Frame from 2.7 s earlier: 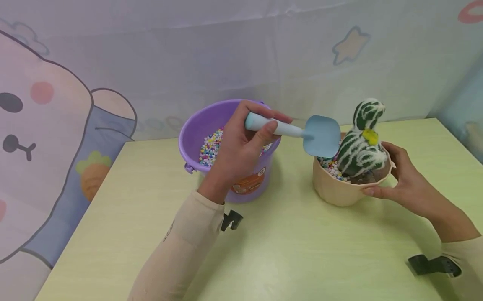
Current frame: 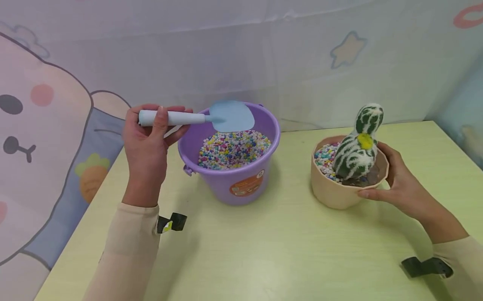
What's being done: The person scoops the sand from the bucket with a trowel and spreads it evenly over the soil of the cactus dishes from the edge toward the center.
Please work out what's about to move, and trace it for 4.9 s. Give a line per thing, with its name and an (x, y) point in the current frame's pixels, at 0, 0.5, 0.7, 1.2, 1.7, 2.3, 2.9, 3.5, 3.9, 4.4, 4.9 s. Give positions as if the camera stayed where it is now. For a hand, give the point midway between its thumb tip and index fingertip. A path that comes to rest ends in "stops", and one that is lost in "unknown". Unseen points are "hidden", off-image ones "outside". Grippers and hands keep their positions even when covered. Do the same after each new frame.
light blue plastic trowel: hidden (187, 128) (188, 131) (189, 128) (201, 130) (202, 135) (202, 134) (201, 134) (204, 138) stops

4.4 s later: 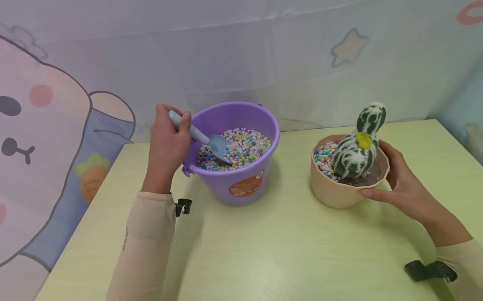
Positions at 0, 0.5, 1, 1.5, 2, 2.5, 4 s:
left hand: (187, 117) (185, 116) (188, 116) (189, 116) (189, 118) (191, 125) (194, 133)

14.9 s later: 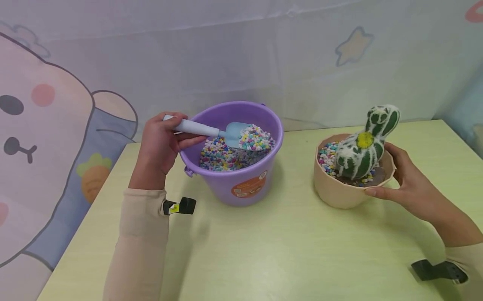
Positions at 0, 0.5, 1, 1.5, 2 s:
light blue plastic trowel: hidden (212, 128) (220, 124) (240, 124) (269, 127)

